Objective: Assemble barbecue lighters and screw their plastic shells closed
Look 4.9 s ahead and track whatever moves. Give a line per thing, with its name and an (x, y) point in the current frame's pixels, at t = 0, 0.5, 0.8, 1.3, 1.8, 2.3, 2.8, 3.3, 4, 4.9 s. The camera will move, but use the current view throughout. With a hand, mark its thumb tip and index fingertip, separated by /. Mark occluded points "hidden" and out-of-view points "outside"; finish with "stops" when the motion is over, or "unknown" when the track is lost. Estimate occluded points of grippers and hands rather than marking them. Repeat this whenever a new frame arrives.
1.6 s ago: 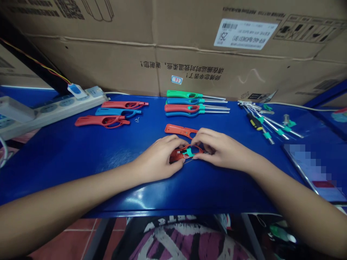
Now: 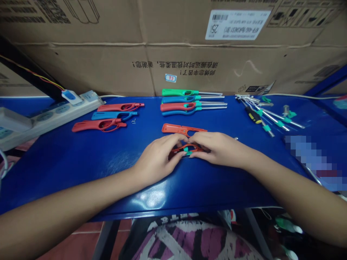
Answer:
left hand: (184, 153)/(188, 145) (183, 150)/(186, 145) (184, 149)/(185, 145) (184, 149)/(186, 143) (184, 149)/(187, 143) (182, 145)/(184, 146) (181, 144)/(182, 148) (181, 147)/(186, 143) (182, 157)/(186, 157) (183, 157)/(187, 154)
right hand: (192, 156)/(189, 148) (208, 151)/(208, 147) (208, 146)/(210, 149) (206, 144)/(207, 145) (201, 147)/(202, 147) (203, 148)/(206, 148) (201, 152)/(205, 151) (204, 152)/(201, 147) (198, 148)/(197, 150) (203, 151)/(204, 152)

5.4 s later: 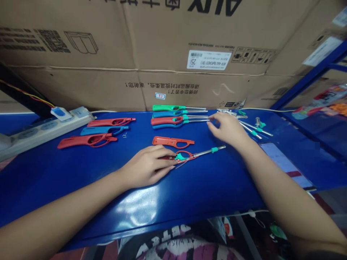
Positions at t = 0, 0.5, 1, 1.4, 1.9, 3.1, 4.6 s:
small clear gas tank: hidden (226, 113) (223, 108) (223, 112) (234, 104) (160, 142) (165, 148)
left hand: (171, 167)/(180, 164) (170, 166)/(185, 161) (172, 164)/(182, 156) (171, 161)/(181, 153) (171, 162)/(181, 157) (166, 140)/(166, 144) (171, 153)/(171, 151)
right hand: (209, 124)/(208, 121) (221, 118)/(225, 116) (224, 112)/(221, 112) (219, 117)/(217, 118) (233, 109)/(228, 107) (220, 119)/(213, 109) (192, 161)/(188, 160)

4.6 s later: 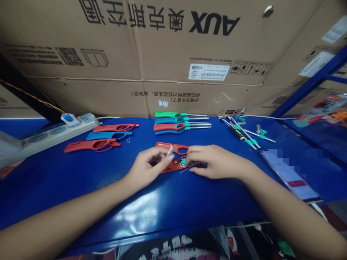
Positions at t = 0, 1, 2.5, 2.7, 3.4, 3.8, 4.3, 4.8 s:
small clear gas tank: (167, 154) (168, 154) (167, 160) stops
left hand: (172, 158)/(173, 157) (166, 153)/(174, 156) (174, 161)/(173, 164) stops
right hand: (193, 168)/(189, 166) (179, 165)/(180, 166) (233, 144)/(242, 149) (229, 140)/(239, 146) (183, 168)/(182, 168) (180, 165)/(182, 163) stops

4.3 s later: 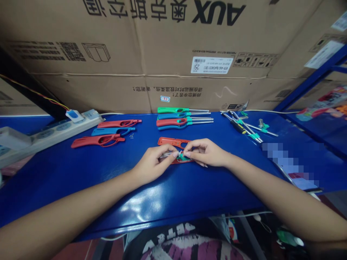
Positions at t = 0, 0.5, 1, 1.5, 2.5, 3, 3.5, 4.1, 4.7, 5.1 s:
left hand: (177, 155)/(178, 157) (178, 156)/(178, 158) (179, 156)/(179, 159) (179, 158)/(179, 160) (178, 154)/(181, 152) (178, 153)/(182, 150) (178, 153)/(182, 150) (178, 153)/(182, 151) (176, 157)/(175, 156) (175, 163)/(174, 160)
right hand: (184, 155)/(184, 157) (184, 157)/(184, 157) (184, 157)/(184, 158) (183, 157)/(184, 159) (182, 150)/(183, 152) (183, 147)/(185, 150) (182, 149)/(185, 151) (182, 150)/(185, 152) (185, 146)/(185, 147) (185, 148)/(184, 150)

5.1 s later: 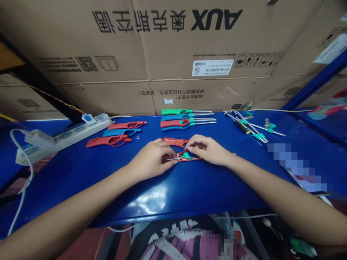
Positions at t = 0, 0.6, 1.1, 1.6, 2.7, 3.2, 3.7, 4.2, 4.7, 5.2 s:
left hand: (177, 162)/(176, 159) (172, 161)/(174, 161) (172, 161)/(173, 162) (172, 161)/(172, 163) (173, 163)/(172, 159) (179, 162)/(184, 159) (177, 163)/(187, 161) (177, 161)/(187, 159) (178, 160)/(187, 159) (178, 157)/(185, 150)
right hand: (187, 148)/(186, 150) (193, 169)/(178, 158) (191, 170)/(179, 160) (185, 168)/(179, 158) (189, 159)/(182, 153) (195, 158)/(193, 159) (195, 157)/(194, 158) (197, 154)/(195, 158) (198, 155)/(197, 154) (197, 142)/(196, 142)

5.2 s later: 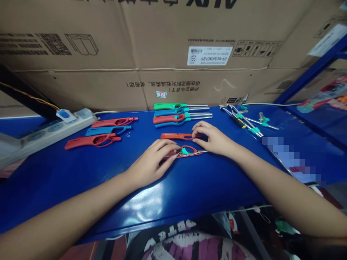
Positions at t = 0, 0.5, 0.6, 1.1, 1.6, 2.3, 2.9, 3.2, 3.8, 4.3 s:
red plastic shell cover: (182, 136) (179, 140) (179, 142) (177, 151) (177, 151) (179, 150) (179, 146) (181, 150) (177, 149) (177, 156)
left hand: (174, 157)/(181, 149) (164, 147)/(172, 137) (165, 149)/(173, 139) (166, 158)/(171, 151) (165, 160)/(171, 152) (171, 157)/(172, 150) (170, 148)/(171, 150) (175, 158)/(173, 154) (178, 158)/(173, 152) (177, 164)/(177, 155)
right hand: (193, 139)/(192, 139) (191, 139)/(186, 134) (190, 143)/(184, 135) (188, 156)/(182, 148) (188, 157)/(182, 148) (187, 154)/(185, 149) (190, 146)/(190, 143) (187, 153)/(190, 150) (184, 151)/(185, 151) (186, 162)/(179, 155)

